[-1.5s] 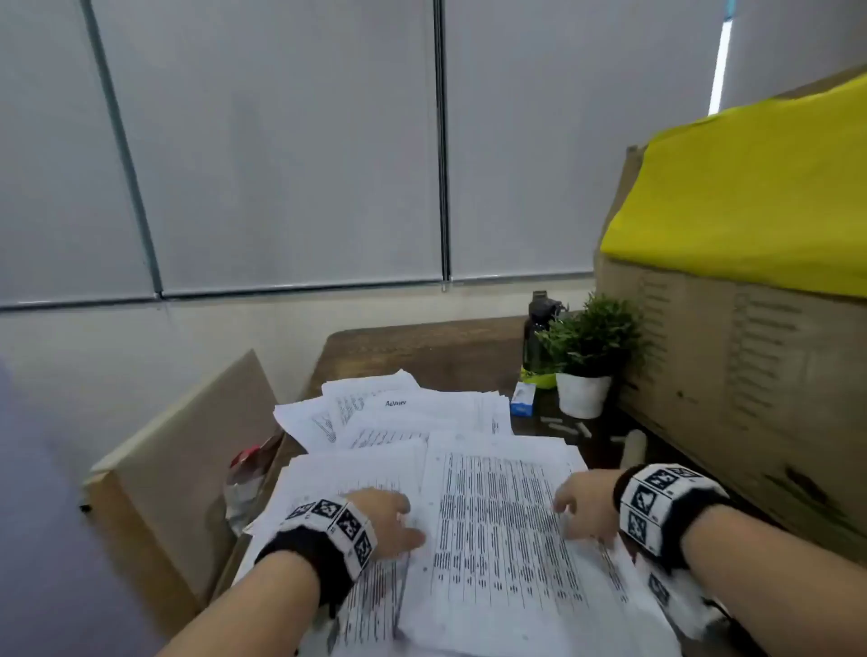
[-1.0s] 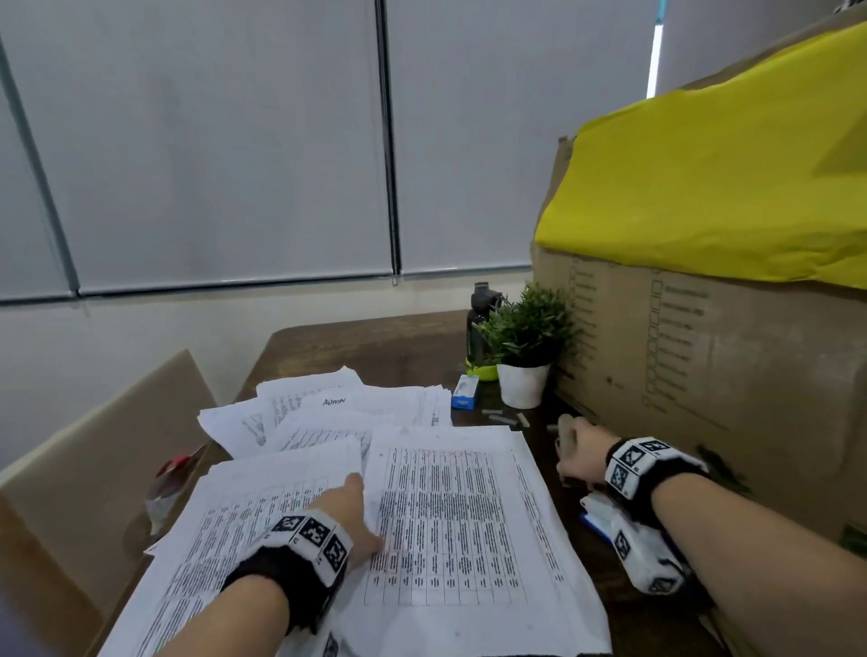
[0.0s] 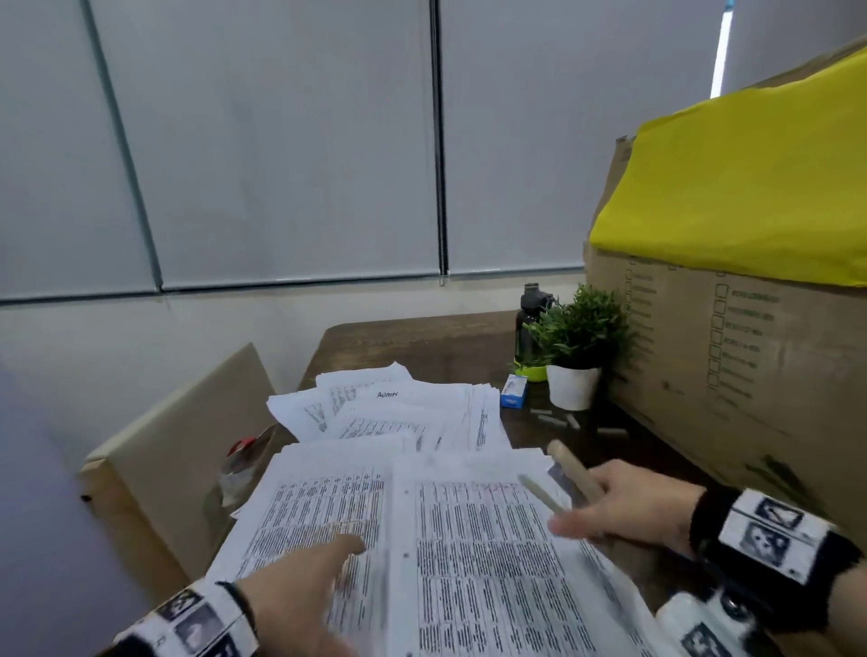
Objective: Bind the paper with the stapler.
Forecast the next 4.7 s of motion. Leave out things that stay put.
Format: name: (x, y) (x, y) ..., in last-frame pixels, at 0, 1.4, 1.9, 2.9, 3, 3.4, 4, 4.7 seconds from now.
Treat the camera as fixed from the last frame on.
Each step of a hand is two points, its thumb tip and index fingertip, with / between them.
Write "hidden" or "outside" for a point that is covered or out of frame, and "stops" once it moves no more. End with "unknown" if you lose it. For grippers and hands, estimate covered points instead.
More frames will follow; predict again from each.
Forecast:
beige stapler: (585, 496) outside outside (378, 635) (406, 642) outside outside outside
printed paper set with red writing: (501, 562) outside outside outside stops
left hand: (365, 648)/(378, 547) outside outside outside outside outside/(405, 655) outside outside/(421, 652)
right hand: (545, 529)/(581, 524) (506, 651)/outside outside/(391, 631) (369, 580)/(366, 557) (392, 584)/(386, 560) outside/(420, 639) (439, 617)/(420, 592) (450, 623)/(421, 622)

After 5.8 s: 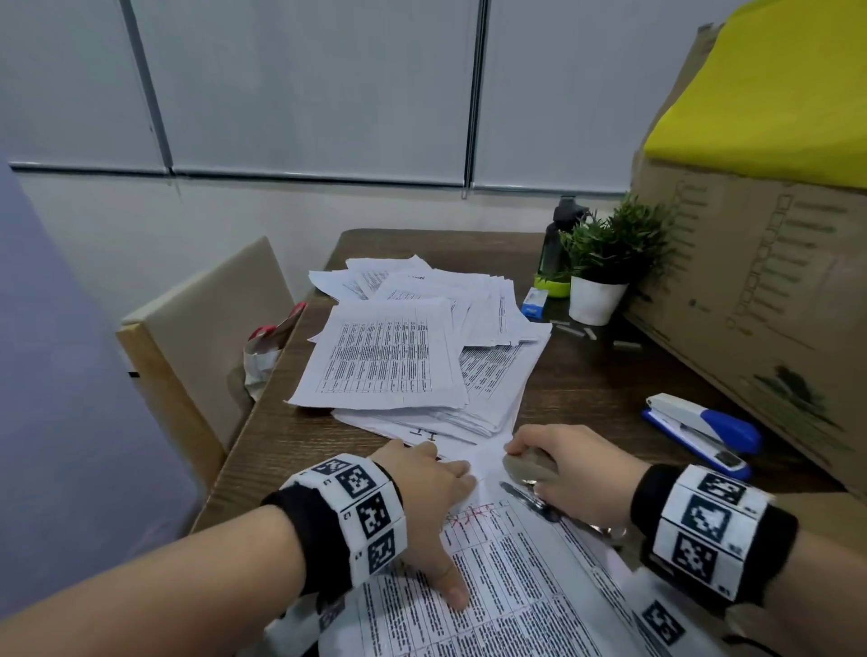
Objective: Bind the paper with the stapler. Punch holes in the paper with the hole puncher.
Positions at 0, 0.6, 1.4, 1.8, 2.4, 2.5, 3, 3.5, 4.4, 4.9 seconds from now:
beige stapler: (555, 493) (519, 492) (435, 438) (288, 463) (198, 509) (191, 513) (253, 527) (553, 422) (582, 408) (582, 408)
blue and white stapler: (702, 432) (702, 432) (702, 432) (702, 432) hidden hidden hidden hidden (717, 327) (643, 396)
printed paper set with red writing: (494, 603) (423, 593) (423, 593) (423, 593) (423, 593) (423, 593) (423, 593) (434, 614) (473, 490) (455, 453)
left hand: (468, 600)/(481, 471) (464, 605)/(479, 474) (444, 457)/(433, 416) (271, 476)/(290, 466) (173, 517)/(190, 525) (169, 516)/(184, 528) (93, 604)/(113, 588) (333, 493)/(315, 471) (424, 359)/(415, 355) (330, 250)/(307, 235)
right hand: (543, 474)/(503, 449) (514, 474)/(489, 448) (427, 422)/(406, 358) (276, 465)/(248, 408) (182, 527)/(151, 467) (175, 528)/(142, 469) (248, 513)/(216, 464) (538, 418)/(539, 383) (682, 336)/(681, 337) (565, 401)/(529, 329)

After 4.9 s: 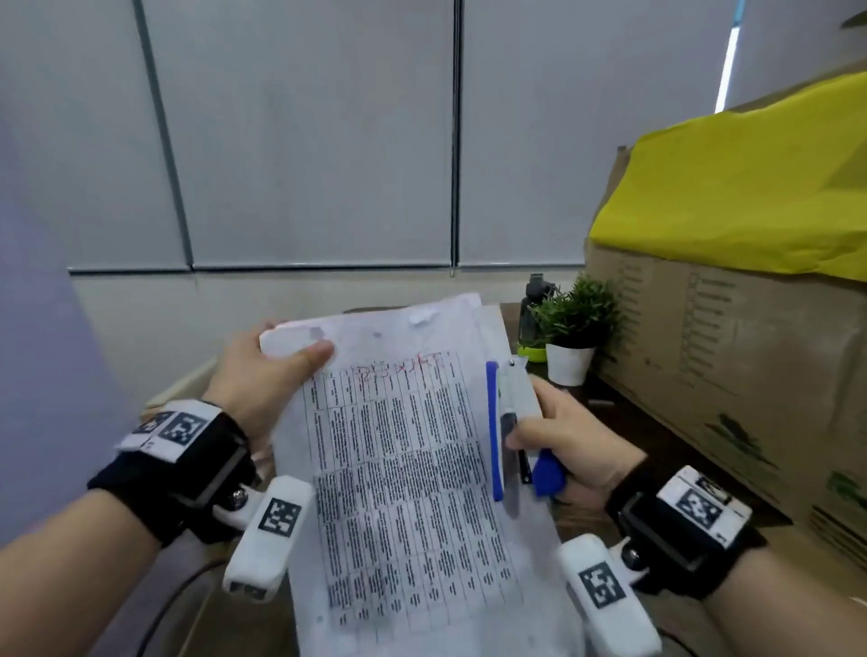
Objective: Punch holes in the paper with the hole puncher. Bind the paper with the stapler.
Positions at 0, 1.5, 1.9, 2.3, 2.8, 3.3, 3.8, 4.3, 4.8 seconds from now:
blue and white stapler: (519, 431) (634, 280) (496, 177) (436, 206) (548, 303) (650, 424) (593, 457) (593, 499) (587, 492)
printed paper set with red writing: (413, 481) (418, 416) (454, 420) (515, 453) (421, 481) (595, 463) (665, 494) (638, 469) (638, 469)
printed paper set: (381, 416) (381, 416) (381, 416) (381, 416) (381, 416) (381, 416) (376, 418) (411, 475) (420, 541)
left hand: (329, 341)/(313, 332) (374, 332)/(360, 325) (425, 349)/(420, 335) (450, 359)/(447, 348) (359, 408)/(360, 402) (453, 419)/(438, 407) (418, 468)/(414, 466) (447, 489)/(410, 491) (428, 607)/(422, 589)
right hand: (504, 446)/(483, 392) (594, 286)/(629, 251) (457, 159)/(476, 184) (415, 181)/(433, 237) (538, 257)/(533, 280) (616, 400)/(645, 420) (563, 452)/(591, 462) (562, 472)/(583, 482) (523, 450)/(537, 442)

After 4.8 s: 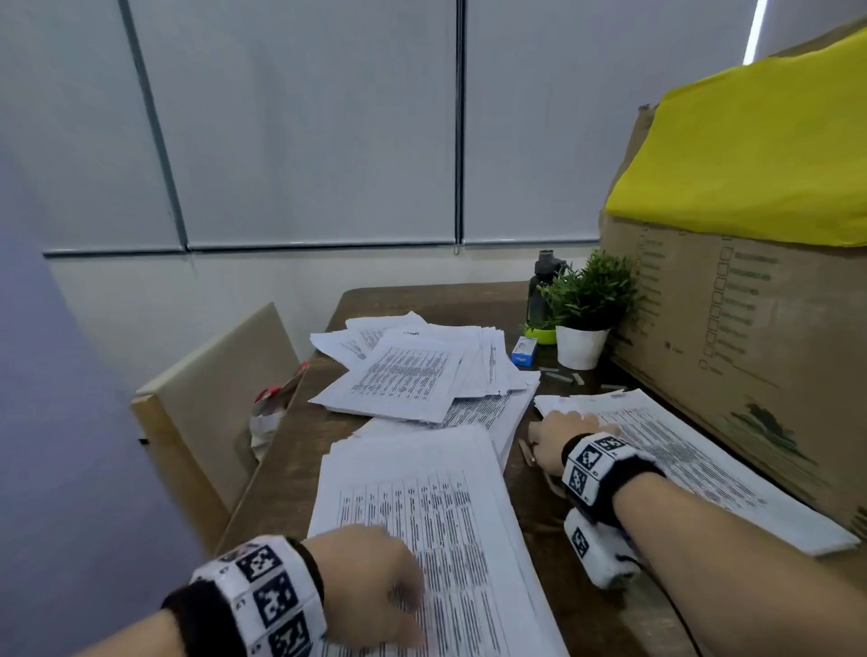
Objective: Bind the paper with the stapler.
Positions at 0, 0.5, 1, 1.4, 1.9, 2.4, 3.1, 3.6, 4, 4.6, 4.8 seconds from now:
beige stapler: (545, 463) (486, 516) (407, 571) (378, 565) (344, 556) (429, 544) (392, 511) (486, 537) (442, 515) (342, 513) (252, 531)
printed paper set: (420, 549) (457, 638) outside (417, 656) stops
left hand: (428, 628)/(422, 602) outside/(386, 600) outside/(338, 534) outside/(336, 537) outside/(329, 538) (374, 622)/(344, 536) outside/(379, 535) (436, 648)/(432, 512) (436, 645)/(432, 516) (335, 535)/(333, 512) (255, 545)/(257, 546)
right hand: (533, 444)/(547, 435) (502, 499)/(488, 497) (391, 551)/(400, 547) (364, 542)/(377, 544) (346, 535)/(357, 547) (406, 519)/(421, 526) (391, 483)/(399, 490) (463, 520)/(472, 514) (441, 482)/(451, 495) (335, 484)/(329, 490) (255, 535)/(262, 515)

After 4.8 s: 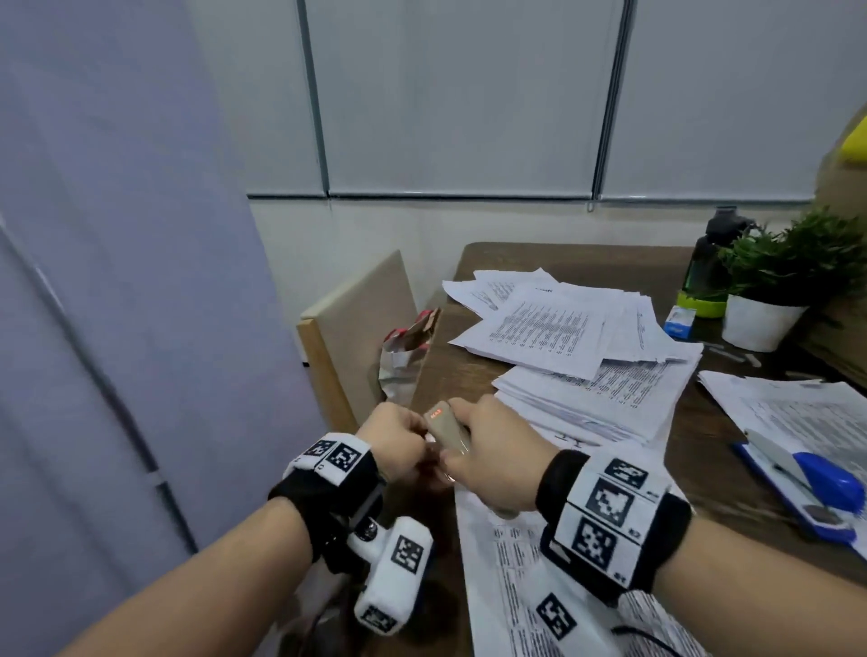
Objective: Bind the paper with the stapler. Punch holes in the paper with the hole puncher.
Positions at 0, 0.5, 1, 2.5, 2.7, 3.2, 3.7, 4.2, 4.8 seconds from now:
beige stapler: (454, 440) (471, 505) (705, 464) hidden (715, 458) stops
blue and white stapler: (802, 484) hidden hidden (811, 306) (856, 263) (793, 339) (773, 346) (834, 302) (813, 19)
printed paper set: (555, 582) (555, 582) (598, 603) (636, 370) (669, 336) (666, 355) (654, 367) (616, 367) (711, 423)
left hand: (430, 456)/(437, 457) (297, 481)/(301, 480) (509, 503)/(477, 471) (530, 290)/(531, 273) (567, 265)/(547, 250) (609, 272)/(567, 263) (620, 287)/(587, 262) (564, 277)/(560, 252) (664, 310)/(663, 308)
right hand: (442, 446)/(444, 430) (437, 487)/(428, 491) (684, 431)/(702, 460) (749, 327)/(733, 289) (759, 299)/(758, 253) (717, 378)/(729, 349) (689, 380)/(713, 343) (764, 327)/(775, 289) outside/(701, 65)

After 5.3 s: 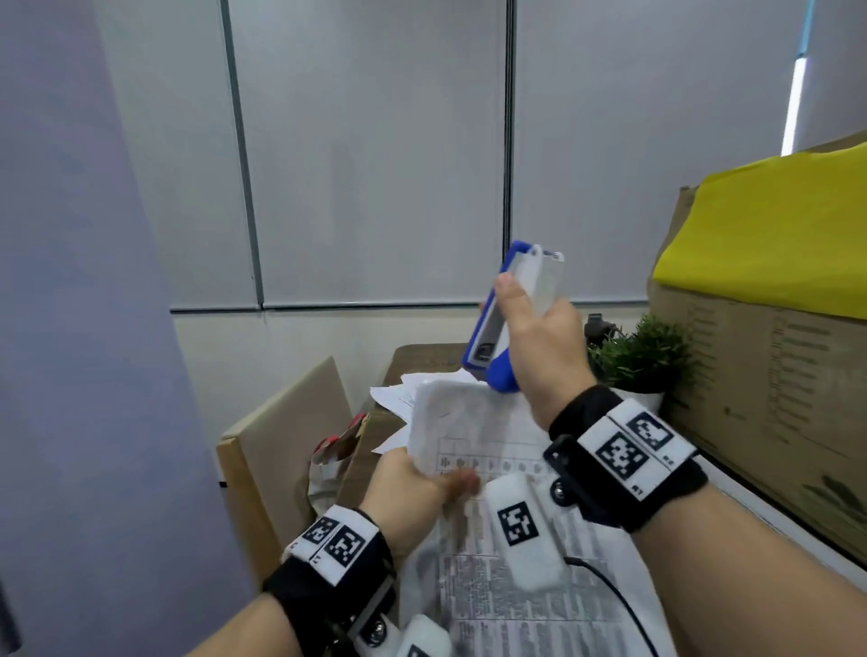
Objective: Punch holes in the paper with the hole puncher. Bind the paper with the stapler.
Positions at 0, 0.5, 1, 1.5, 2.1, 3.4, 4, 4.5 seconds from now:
beige stapler: (600, 543) (600, 543) (600, 543) (598, 544) (630, 513) (486, 636) (547, 596) (516, 624)
blue and white stapler: (513, 316) (642, 472) (671, 469) hidden hidden (636, 529) stops
printed paper set: (522, 549) (570, 514) (716, 562) (733, 534) stops
printed paper set: hidden hidden (465, 426) (468, 424) (504, 596) outside outside outside
left hand: (470, 475)/(469, 467) (494, 447)/(486, 447) (502, 497)/(500, 494) (472, 475)/(485, 467) (511, 608)/(507, 574) outside/(437, 599) outside/(451, 577) outside/(478, 577)
right hand: (498, 270)/(490, 297) (608, 456)/(632, 477) (664, 480)/(679, 482) (569, 500)/(596, 503) (628, 506)/(622, 492) (484, 614)/(478, 614) (529, 583)/(519, 581) (503, 600)/(510, 614)

